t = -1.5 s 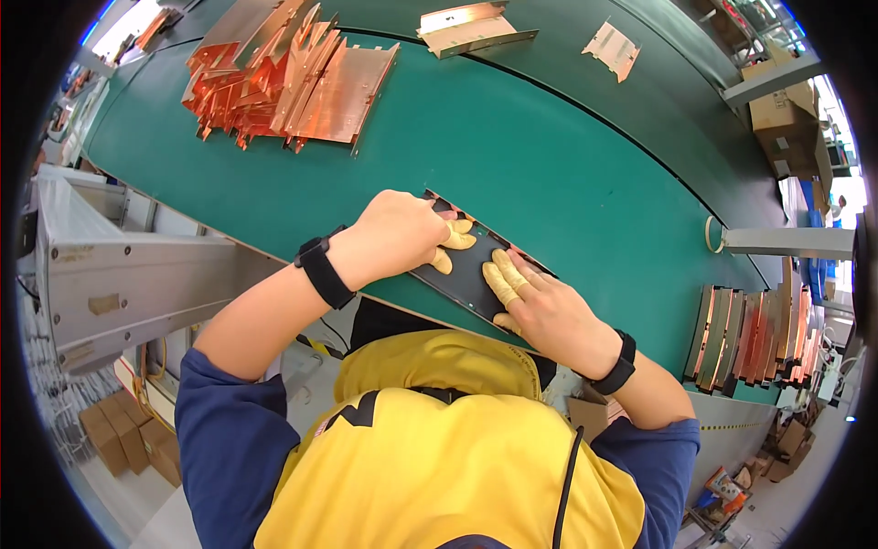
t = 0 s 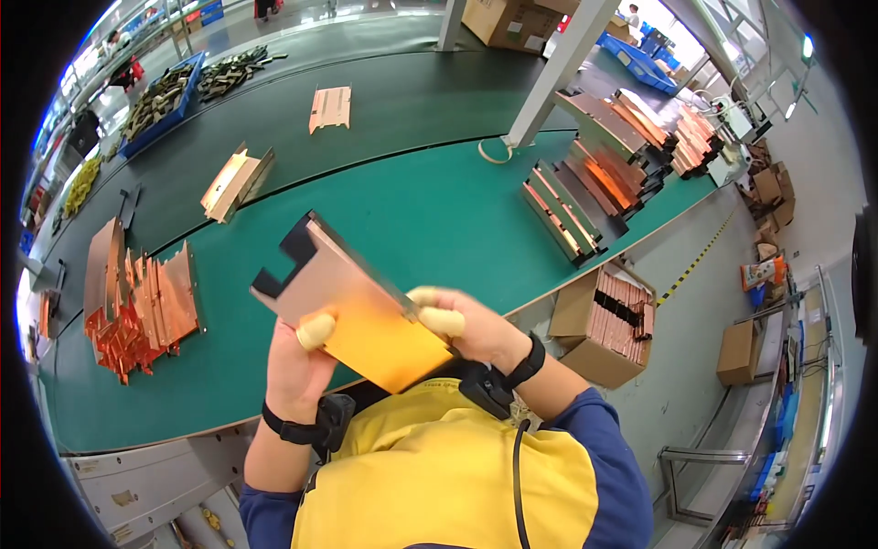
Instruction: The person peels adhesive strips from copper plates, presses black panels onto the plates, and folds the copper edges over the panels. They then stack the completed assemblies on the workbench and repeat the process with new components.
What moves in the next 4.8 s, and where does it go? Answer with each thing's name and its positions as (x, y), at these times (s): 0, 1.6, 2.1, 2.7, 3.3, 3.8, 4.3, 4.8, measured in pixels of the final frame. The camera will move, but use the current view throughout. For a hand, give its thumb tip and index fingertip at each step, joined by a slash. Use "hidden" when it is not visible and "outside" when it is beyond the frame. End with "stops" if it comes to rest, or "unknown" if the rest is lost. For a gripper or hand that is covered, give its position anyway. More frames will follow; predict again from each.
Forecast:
copper plate with adhesive strips: (331, 108) (348, 107) (225, 173) (179, 304) stops
copper plate with folded edges: (236, 183) (236, 183) (236, 183) (236, 183) (230, 205) (178, 296) (198, 275) (291, 337)
left hand: (318, 312)/(323, 270) (236, 369)/(228, 359) (240, 377)/(230, 368) (240, 396)/(229, 388) (239, 396)/(228, 387) (237, 395)/(225, 386) (234, 389)/(222, 381) (277, 386)/(273, 370)
right hand: (419, 320)/(400, 273) (351, 119)/(349, 122) (211, 211)/(211, 207) (180, 328)/(183, 323) (233, 208)/(225, 201) (154, 293)/(155, 289) (194, 267)/(189, 264) (309, 320)/(278, 324)

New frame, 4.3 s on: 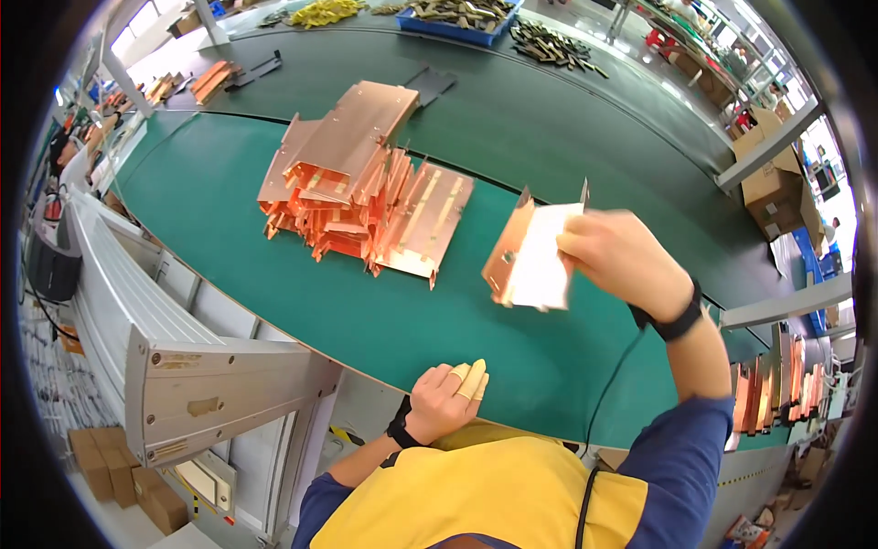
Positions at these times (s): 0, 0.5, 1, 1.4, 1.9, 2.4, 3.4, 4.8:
copper plate with folded edges: (536, 254) (570, 375) (560, 390) (563, 397) (560, 392) (559, 394) (555, 395) (495, 396)
black notched panel: (431, 85) (431, 85) (431, 85) (431, 85) (431, 85) (431, 85) (431, 85) (620, 247)
adhesive backing strip: hidden (570, 351) (565, 381) (565, 387) hidden hidden hidden hidden
adhesive backing strip: hidden (555, 376) (558, 403) (561, 410) (558, 403) (550, 404) (651, 451) hidden
left hand: (480, 376)/(481, 364) (533, 407)/(547, 396) (549, 432)/(567, 418) (549, 438)/(568, 427) (543, 429)/(563, 420) (540, 433)/(561, 424) (542, 429)/(558, 415) (475, 434)/(486, 425)
right hand: (571, 265)/(569, 258) (594, 376)/(581, 365) (607, 395)/(611, 386) (602, 407)/(606, 405) (610, 424)/(612, 421) (590, 414)/(592, 413) (653, 438)/(659, 441) (659, 277)/(665, 282)

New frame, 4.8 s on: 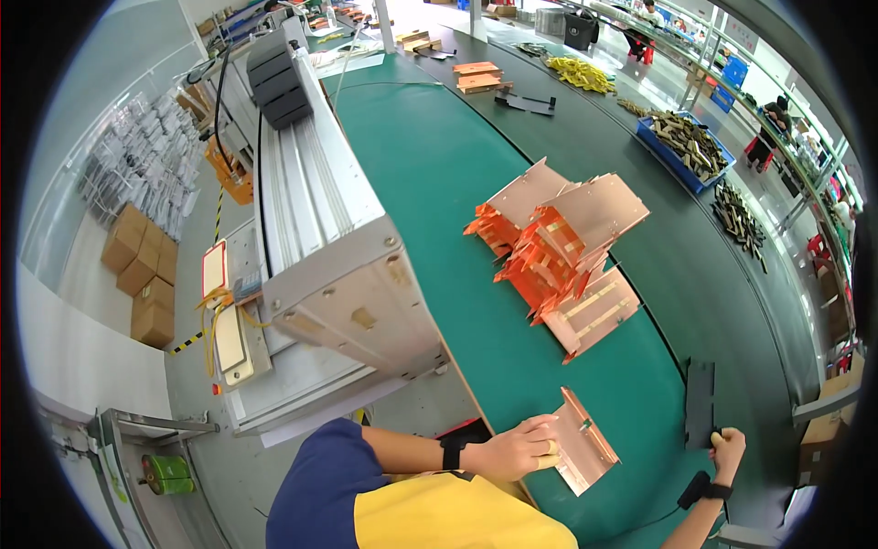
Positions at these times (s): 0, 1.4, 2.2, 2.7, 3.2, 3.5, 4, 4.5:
copper plate with folded edges: (579, 442) (599, 498) (634, 479) (633, 471) (624, 484) (617, 506) (625, 496) (625, 498)
black notched panel: (700, 404) (622, 475) (621, 475) (621, 472) (614, 496) (596, 515) (612, 511) (609, 515)
left hand: (543, 462)/(558, 459) (588, 486)/(601, 481) (589, 485)/(602, 483) (591, 484)/(603, 482) (569, 522)/(582, 514) (573, 508)/(594, 492) (577, 502)/(585, 489) (583, 496)/(585, 487)
right hand: (715, 439)/(717, 444) (637, 501)/(643, 493) (636, 510)/(639, 496) (633, 509)/(636, 495) (610, 530)/(621, 509) (586, 540)/(602, 517) (598, 541)/(619, 517) (593, 540)/(614, 515)

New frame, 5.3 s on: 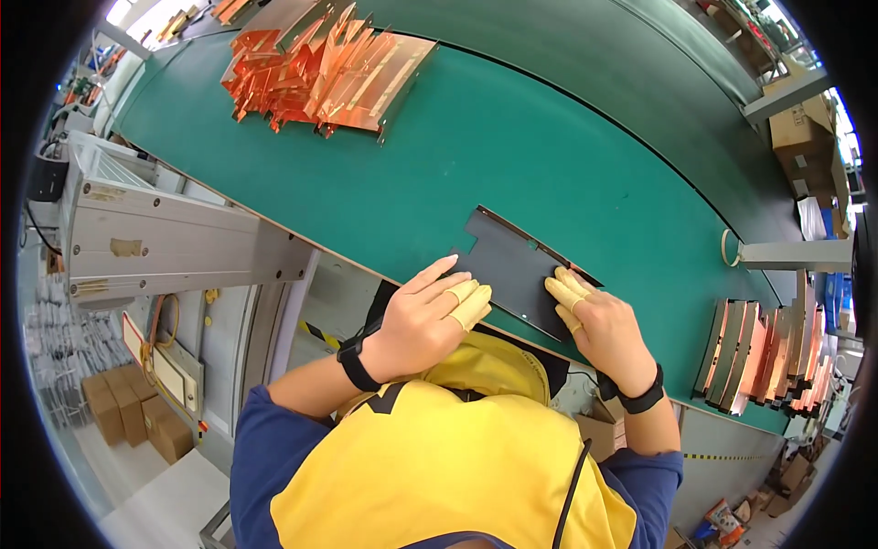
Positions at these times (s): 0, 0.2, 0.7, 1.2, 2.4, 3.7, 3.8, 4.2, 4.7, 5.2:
copper plate with folded edges: (532, 243) (509, 233) (522, 220) (487, 227) (482, 293) (467, 279) (441, 292) (521, 217) (502, 198) (537, 231)
black notched panel: (514, 272) (501, 271) (503, 249) (443, 233) (522, 305) (504, 289) (458, 308) (451, 262) (462, 236) (526, 272)
left hand: (481, 313)/(487, 293) (490, 311)/(502, 294) (445, 294)/(436, 251) (464, 326)/(476, 210) (479, 280)/(491, 230) (464, 275)/(491, 215) (478, 308)/(492, 219) (491, 393)/(521, 248) (501, 348)/(515, 232) (377, 203)/(381, 145)
right hand: (558, 314)/(551, 283) (528, 259)/(523, 235) (520, 210)/(522, 198) (489, 216)/(491, 204) (501, 276)/(511, 275) (525, 344)/(485, 236) (551, 356)/(520, 250) (517, 236)/(531, 192) (499, 229)/(488, 174) (586, 262)/(578, 237)

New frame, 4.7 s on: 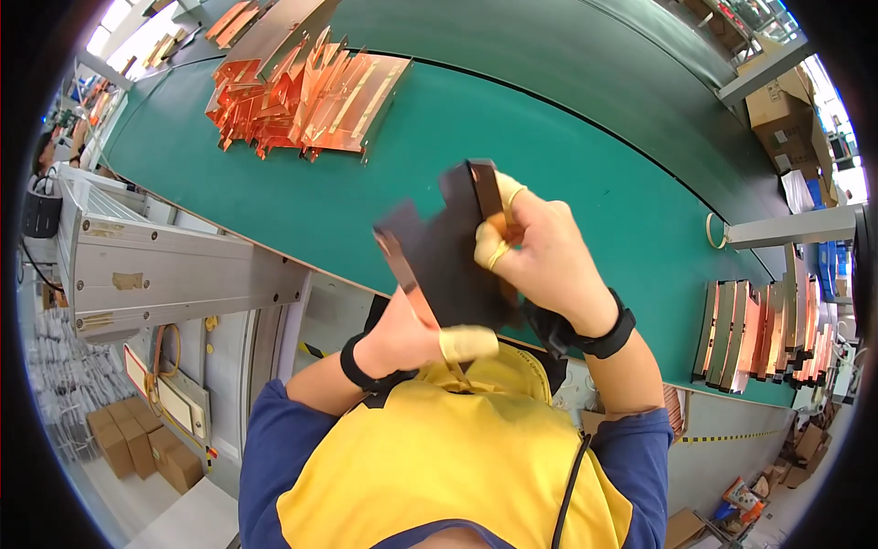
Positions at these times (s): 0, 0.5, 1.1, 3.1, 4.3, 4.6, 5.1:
copper plate with folded edges: (483, 220) (523, 250) (516, 273) (705, 328) stops
black notched panel: (450, 258) (516, 283) (524, 294) (732, 355) hidden hidden hidden
black panel with tabs: hidden hidden hidden outside outside (327, 2) outside
left hand: (494, 357)/(499, 248) (370, 234)/(369, 178) (489, 312)/(504, 281) (493, 336)/(498, 314) (301, 173)/(296, 158) (301, 174)/(295, 156) (289, 191)/(280, 174)
right hand: (484, 247)/(469, 197) (572, 267)/(563, 244) (550, 325)/(541, 285) (733, 373)/(756, 364) outside outside outside

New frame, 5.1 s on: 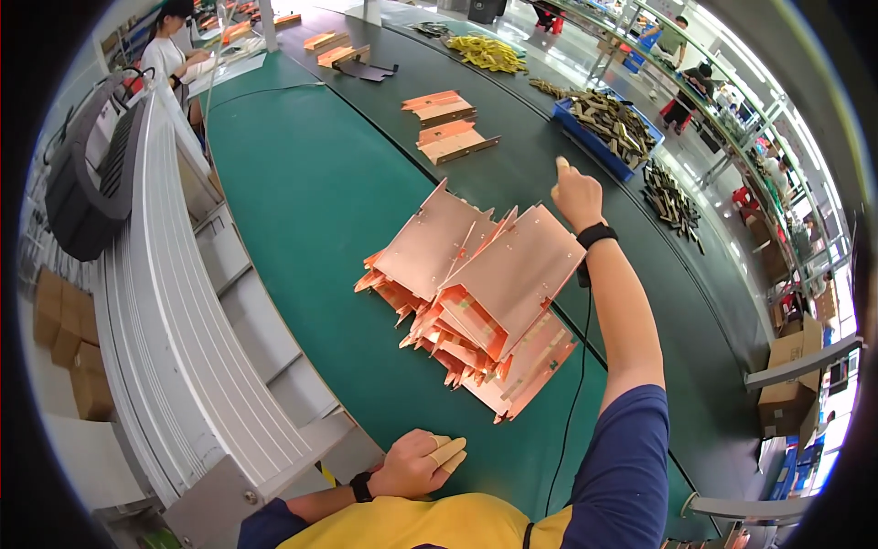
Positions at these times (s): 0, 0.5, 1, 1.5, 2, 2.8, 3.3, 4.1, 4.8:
black panel with tabs: (565, 178) (501, 130) (597, 219) (649, 436) (625, 460) (640, 514) stops
copper plate with folded edges: (456, 141) (449, 139) (587, 233) (598, 488) (572, 502) (538, 526) (545, 535) (560, 547) (562, 532)
adhesive backing strip: hidden hidden hidden (591, 485) (568, 512) (547, 544) (552, 548) outside hidden
adhesive backing strip: hidden hidden hidden (607, 493) (580, 505) (548, 523) (553, 530) (562, 528) (569, 526)
left hand: (459, 454)/(463, 441) (435, 450)/(448, 434) (433, 445)/(438, 432) (449, 449)/(457, 436) (530, 521)/(553, 517) outside outside outside outside
right hand: (562, 187)/(561, 168) (493, 158)/(479, 139) (607, 232)/(606, 232) (622, 498)/(622, 496) (654, 513)/(655, 502) outside outside outside (595, 544)/(598, 542)

